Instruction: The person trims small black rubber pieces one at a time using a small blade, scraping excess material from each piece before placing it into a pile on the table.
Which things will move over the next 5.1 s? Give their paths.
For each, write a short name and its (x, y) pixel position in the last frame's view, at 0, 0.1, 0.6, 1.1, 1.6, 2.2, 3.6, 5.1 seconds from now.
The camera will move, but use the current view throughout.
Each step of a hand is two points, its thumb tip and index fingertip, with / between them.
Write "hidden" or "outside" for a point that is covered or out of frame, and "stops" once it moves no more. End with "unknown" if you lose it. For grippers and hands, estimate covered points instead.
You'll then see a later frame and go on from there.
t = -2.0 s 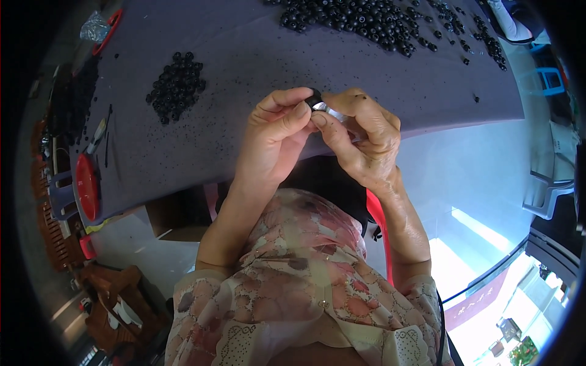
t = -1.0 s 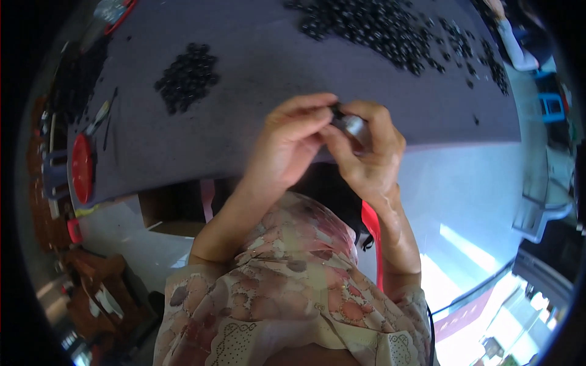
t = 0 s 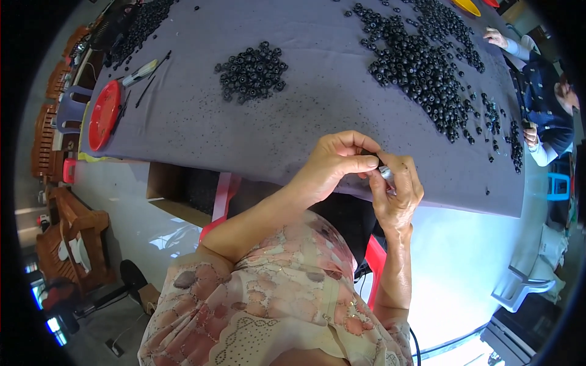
small silver trimming knife: (385, 173) (389, 176) (386, 181) (397, 169) (387, 169) (386, 170) (386, 169) (399, 90)
left hand: (372, 161)/(378, 150) (374, 163)/(381, 152) (368, 163)/(374, 152) (374, 172)/(380, 157) (371, 170)/(379, 157) (365, 163)/(376, 151) (362, 155)/(368, 144) (329, 118)/(334, 112)
right hand: (377, 170)/(381, 156) (379, 170)/(385, 156) (371, 174)/(387, 162) (403, 175)/(403, 171) (393, 174)/(394, 173) (378, 173)/(384, 167) (377, 168)/(387, 165) (382, 91)/(387, 86)

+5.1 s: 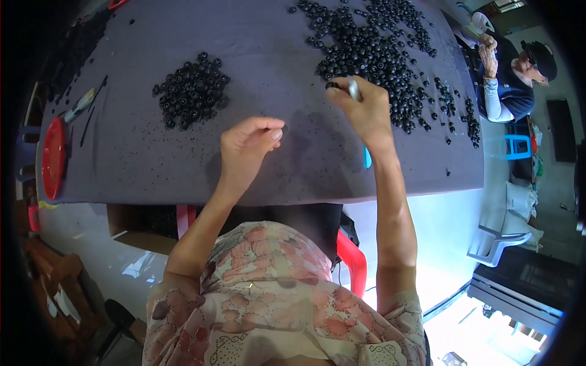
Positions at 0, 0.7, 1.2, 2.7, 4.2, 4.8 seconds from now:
small silver trimming knife: (354, 91) (340, 204) (359, 218) (349, 190) (353, 186) (357, 186)
small black rubber piece: (331, 86) (341, 159) (347, 191) (342, 185) (341, 180) (341, 172)
left hand: (282, 132)/(286, 124) (328, 167)/(337, 155) (339, 193)/(344, 174) (329, 187)/(340, 174) (329, 179)/(338, 168) (329, 173)/(339, 161)
right hand: (336, 94)/(340, 87) (336, 183)/(340, 173) (347, 197)/(360, 190) (342, 196)/(348, 190) (342, 190)/(351, 182) (339, 189)/(350, 174)

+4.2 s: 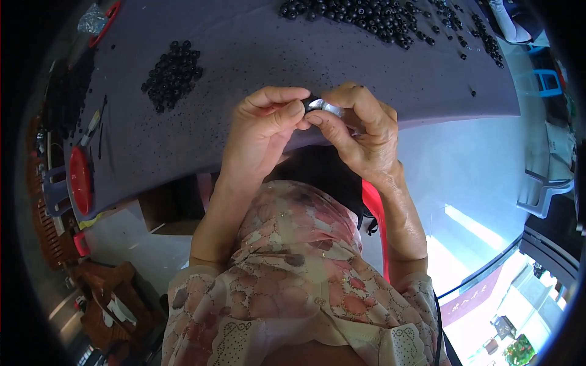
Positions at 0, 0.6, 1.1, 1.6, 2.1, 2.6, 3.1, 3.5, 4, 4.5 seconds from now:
small silver trimming knife: (331, 109) (334, 107) (339, 112) (345, 116) (339, 109) (329, 99) (317, 107) (328, 98) (327, 101) (326, 109)
left hand: (295, 105)/(302, 91) (295, 100)/(302, 84) (309, 101)/(310, 93) (307, 100)/(309, 96) (297, 106)/(300, 88) (302, 111)/(305, 91) (298, 110)/(300, 93) (296, 110)/(303, 93) (298, 106)/(307, 92) (287, 103)/(300, 93)
right hand: (320, 116)/(326, 104) (314, 116)/(321, 95) (324, 111)/(320, 93) (329, 114)/(326, 101) (316, 112)/(319, 98) (339, 104)/(338, 103) (326, 112)/(328, 110) (333, 105)/(335, 100) (333, 106)/(333, 104) (317, 114)/(323, 104)

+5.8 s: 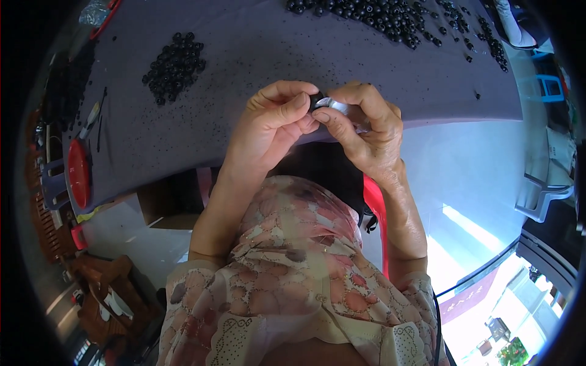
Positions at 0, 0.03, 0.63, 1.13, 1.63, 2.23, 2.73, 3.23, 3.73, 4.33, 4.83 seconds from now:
small silver trimming knife: (336, 106) (336, 108) (336, 99) (328, 107) (346, 108) (351, 119) (360, 112) (348, 114) (345, 94) (334, 104) (337, 106)
small black rubber piece: (316, 101) (316, 100) (318, 100) (315, 98) (323, 97) (328, 104) (329, 97) (323, 96) (324, 100) stops
left hand: (300, 97)/(310, 87) (299, 97)/(310, 87) (295, 97)/(309, 86) (297, 96)/(308, 87) (304, 90)/(313, 84) (317, 98)/(319, 98) (316, 94)/(316, 95) (310, 97)/(311, 96) (306, 97)/(316, 86) (304, 93)/(313, 88) (304, 98)/(315, 91)
right hand: (322, 113)/(332, 101) (321, 114)/(331, 102) (318, 112)/(332, 90) (317, 109)/(328, 97) (324, 109)/(329, 88) (331, 111)/(330, 94) (335, 106)/(340, 100) (324, 113)/(332, 107) (341, 100)/(347, 91) (330, 107)/(331, 101) (325, 108)/(331, 99)

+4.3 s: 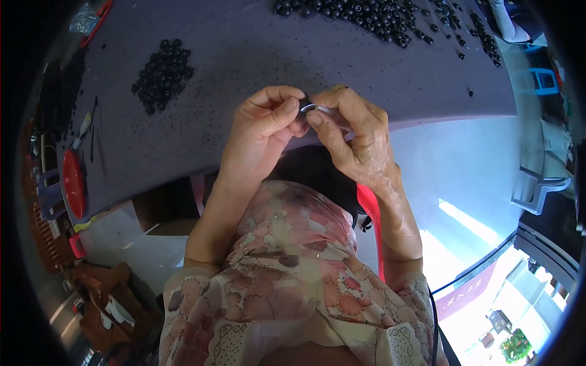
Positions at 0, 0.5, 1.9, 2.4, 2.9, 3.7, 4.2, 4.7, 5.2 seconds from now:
small silver trimming knife: (322, 110) (326, 113) (321, 110) (335, 103) (330, 110) (326, 117) (320, 109) (336, 106) (322, 113)
small black rubber piece: (305, 106) (308, 108) (307, 102) (317, 100) (312, 106) (306, 114) (303, 101) (317, 102) (304, 102)
left hand: (291, 101)/(301, 94) (292, 105)/(303, 98) (294, 98)/(300, 95) (302, 99)/(307, 99) (297, 106)/(302, 104) (294, 108)/(298, 105) (289, 101)/(298, 90) (303, 101)/(308, 96) (291, 102)/(297, 96)
right hand: (318, 114)/(319, 108) (314, 115)/(320, 106) (312, 109)/(316, 100) (321, 108)/(324, 95) (317, 113)/(316, 103) (312, 119)/(318, 106) (311, 110)/(316, 104) (319, 107)/(324, 100) (306, 113)/(313, 111)

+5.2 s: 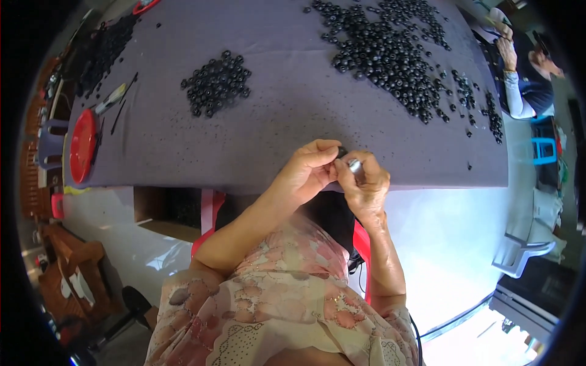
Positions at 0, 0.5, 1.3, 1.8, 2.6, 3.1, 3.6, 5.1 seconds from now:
small silver trimming knife: (354, 166) (350, 166) (373, 162) (366, 170) (357, 167) (360, 161) (363, 165) (351, 161)
small black rubber piece: (342, 153) (340, 156) (354, 157) (355, 173) (351, 170) (348, 166) (347, 163) (343, 152)
left hand: (332, 150)/(337, 146) (331, 153)/(336, 149) (340, 152)/(346, 145) (341, 163)/(354, 158) (336, 161)/(349, 158) (335, 155)/(346, 153) (333, 152)/(347, 151) (331, 146)/(340, 143)
right hand: (341, 163)/(348, 162) (340, 166)/(343, 152) (358, 168)/(366, 156) (376, 170)/(374, 164) (361, 172)/(362, 167) (359, 167)/(360, 160) (351, 170)/(359, 160) (347, 164)/(353, 157)

